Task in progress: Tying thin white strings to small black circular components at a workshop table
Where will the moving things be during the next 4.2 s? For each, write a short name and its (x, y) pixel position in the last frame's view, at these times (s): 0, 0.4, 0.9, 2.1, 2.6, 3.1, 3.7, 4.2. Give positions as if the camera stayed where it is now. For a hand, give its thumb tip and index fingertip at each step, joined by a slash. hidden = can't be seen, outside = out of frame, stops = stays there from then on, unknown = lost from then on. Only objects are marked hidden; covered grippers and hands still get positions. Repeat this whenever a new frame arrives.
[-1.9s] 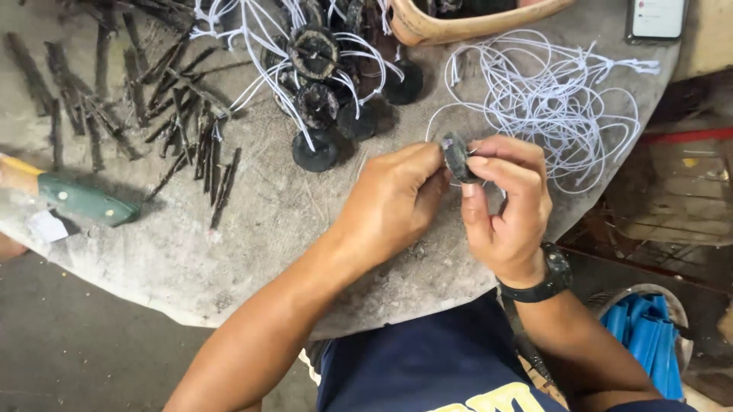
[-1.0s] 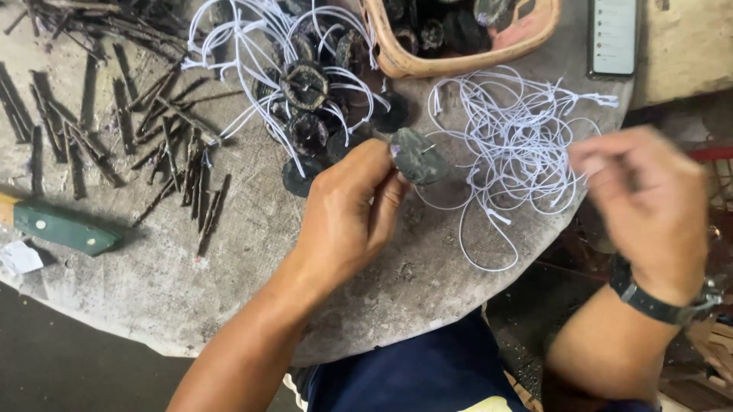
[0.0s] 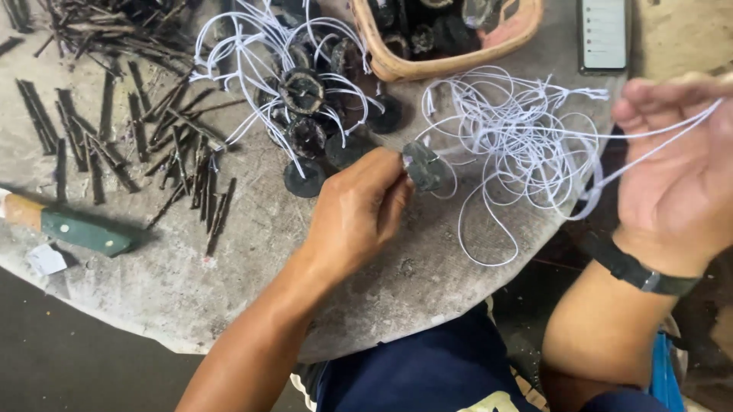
black round disc: (423, 167) (436, 184) (455, 198) (438, 183) (477, 133) (498, 132) (380, 238) (386, 225)
white knotted string loop: (641, 143) (590, 178) (531, 207) (468, 208) (470, 157) (475, 150) (394, 259) (400, 242)
black-handled hook needle tool: hidden hidden hidden hidden (444, 186) (439, 241) (117, 66) (87, 119)
left hand: (398, 178)/(397, 193) (411, 193)/(410, 199) (433, 203)/(433, 211) (429, 195)/(431, 203) (427, 196)/(453, 173) (431, 254)/(437, 254) (141, 95)/(131, 99) (148, 136)/(149, 142)
right hand: (723, 110)/(692, 92) (682, 133)/(715, 86) (672, 106)/(674, 87) (434, 224)/(461, 169) (486, 141)/(496, 124) (523, 137)/(502, 129) (390, 227)/(381, 223) (398, 212)/(382, 204)

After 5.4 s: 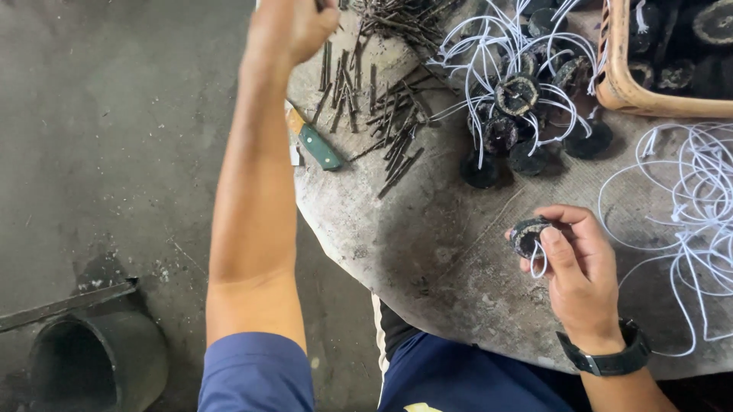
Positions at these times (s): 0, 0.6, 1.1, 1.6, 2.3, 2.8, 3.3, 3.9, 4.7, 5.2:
black round disc: (531, 238) (526, 239) (526, 241) (530, 222) (534, 223) (543, 218) (548, 235) (469, 226) (446, 162) (609, 280)
white knotted string loop: (537, 260) (532, 261) (533, 263) (528, 242) (536, 240) (548, 241) (550, 255) (516, 257) (518, 210) (608, 241)
black-handled hook needle tool: hidden hidden hidden (424, 131) (491, 191) (505, 214) (499, 225) (486, 279) (473, 221) (543, 280)
left hand: (332, 7)/(332, 5) (360, 30)/(341, 33) (381, 34)/(366, 46) (452, 130)/(463, 107) (529, 205)/(521, 198) (531, 216)/(510, 209) (534, 230)/(515, 240) (462, 212)/(467, 235) (443, 160)/(453, 183) (580, 286)/(553, 274)
right hand: (548, 231)/(540, 219) (541, 231)/(534, 219) (543, 233)/(534, 221) (536, 240)/(541, 196) (537, 243)/(553, 198) (553, 242)/(561, 202) (608, 239)/(567, 205) (557, 286)/(537, 270) (561, 279)/(561, 256) (648, 304)/(649, 263)

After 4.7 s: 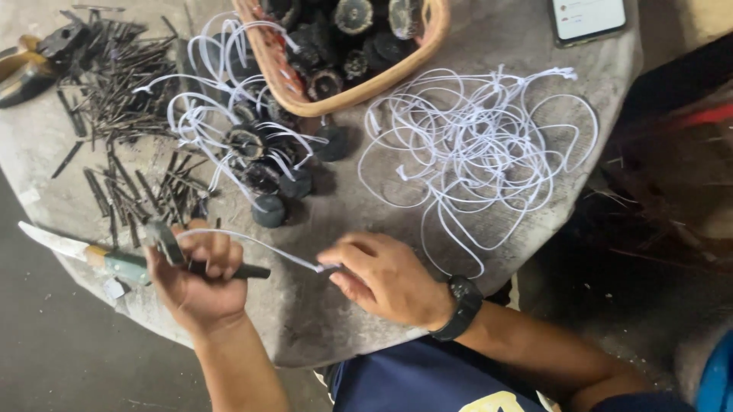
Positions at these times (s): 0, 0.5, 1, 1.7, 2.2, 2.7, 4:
black round disc: (166, 244) (359, 257) (355, 267) (353, 265) (326, 295) (243, 329) (269, 241)
white knotted string loop: (261, 243) (337, 229) (337, 223) (346, 209) (355, 283) (302, 307) (327, 252)
black-handled hook needle tool: (235, 271) (317, 285) (321, 284) (315, 284) (290, 308) (265, 346) (240, 253)
left hand: (155, 247)/(194, 253) (348, 271)/(335, 270) (350, 291)/(346, 282) (338, 283)/(341, 285) (316, 304)/(327, 307) (233, 342)/(253, 336) (257, 250)/(260, 268)
right hand: (332, 274)/(324, 256) (376, 266)/(364, 233) (369, 265)/(349, 242) (376, 272)/(349, 245) (356, 288)/(358, 282) (346, 299)/(343, 296) (371, 258)/(360, 242)

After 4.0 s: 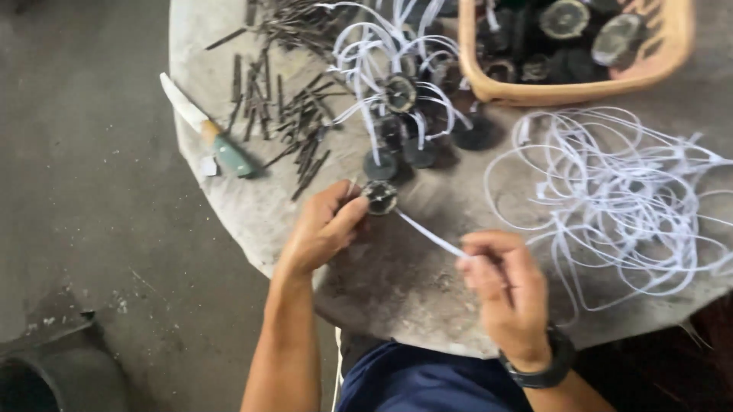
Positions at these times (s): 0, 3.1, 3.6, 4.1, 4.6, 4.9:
black round disc: (379, 197) hidden (305, 196) (304, 30) hidden hidden
white knotted string loop: (432, 235) hidden (363, 193) (267, 4) hidden hidden
black-handled hook needle tool: (349, 195) hidden (319, 246) (269, 87) (360, 87) (402, 87)
left hand: (365, 200)/(359, 217) (326, 215)/(332, 201) (288, 197)/(318, 213) (302, 78)/(308, 69) (365, 78)/(367, 69) (402, 90)/(400, 82)
right hand: (477, 261)/(471, 241) (408, 174)/(392, 164) (409, 148)/(387, 141) (354, 209)/(355, 195) (349, 216)/(352, 213) (366, 188)/(360, 186)

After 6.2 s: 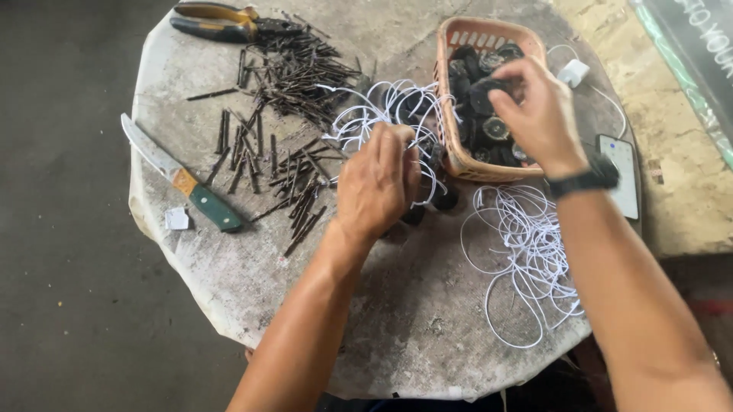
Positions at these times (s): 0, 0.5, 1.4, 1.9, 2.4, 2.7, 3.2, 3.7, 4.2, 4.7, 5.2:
black round disc: (490, 94) (490, 164) (482, 168) (478, 182) (469, 174) (485, 184) (488, 191) (491, 205) (492, 221) (496, 221) (490, 214)
left hand: (415, 148)/(413, 138) (459, 182)/(461, 175) (474, 197)/(456, 179) (472, 194)/(459, 195) (461, 191)/(461, 190) (478, 206)/(467, 202) (482, 210)/(463, 204) (471, 213)/(467, 214) (488, 221)/(478, 228) (480, 225)/(478, 226) (474, 216)/(467, 222)
right hand: (494, 97)/(495, 83) (511, 170)/(500, 157) (484, 180)/(493, 166) (480, 191)/(488, 177) (483, 196)/(480, 182) (514, 211)/(495, 196) (514, 223)/(507, 208) (502, 243)/(514, 225) (612, 281)/(612, 262) (635, 242)/(634, 215) outside/(725, 170)

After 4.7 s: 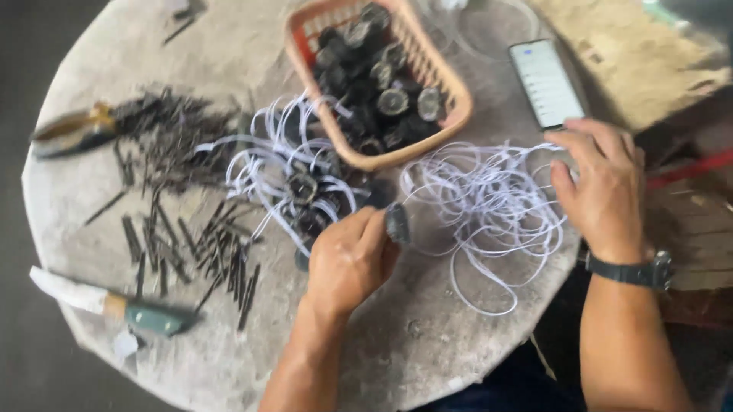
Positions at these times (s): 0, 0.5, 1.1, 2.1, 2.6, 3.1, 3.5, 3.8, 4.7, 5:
black round disc: (397, 224) (390, 219) (401, 231) (403, 234) (388, 231) (393, 215) (409, 219) (408, 206) (404, 176) (388, 199)
white knotted string loop: hidden (550, 107) (440, 197) (452, 220) (461, 205) (436, 212) (439, 228) (441, 229) (404, 197) (389, 222)
left hand: (385, 234)/(379, 239) (377, 227)/(370, 238) (388, 239)/(383, 241) (399, 249)/(401, 258) (381, 248)/(400, 245) (390, 228)/(398, 231) (399, 232)/(402, 234) (391, 227)/(398, 220) (342, 219)/(336, 224) (239, 219)/(244, 213)
right hand: (562, 168)/(548, 142) (621, 79)/(603, 68) (498, 111)/(494, 97) (545, 145)/(546, 141) (567, 158)/(557, 155) (474, 215)/(466, 198) (420, 240)/(427, 203) (414, 213)/(428, 198) (414, 186)/(405, 194) (393, 204)/(397, 192)

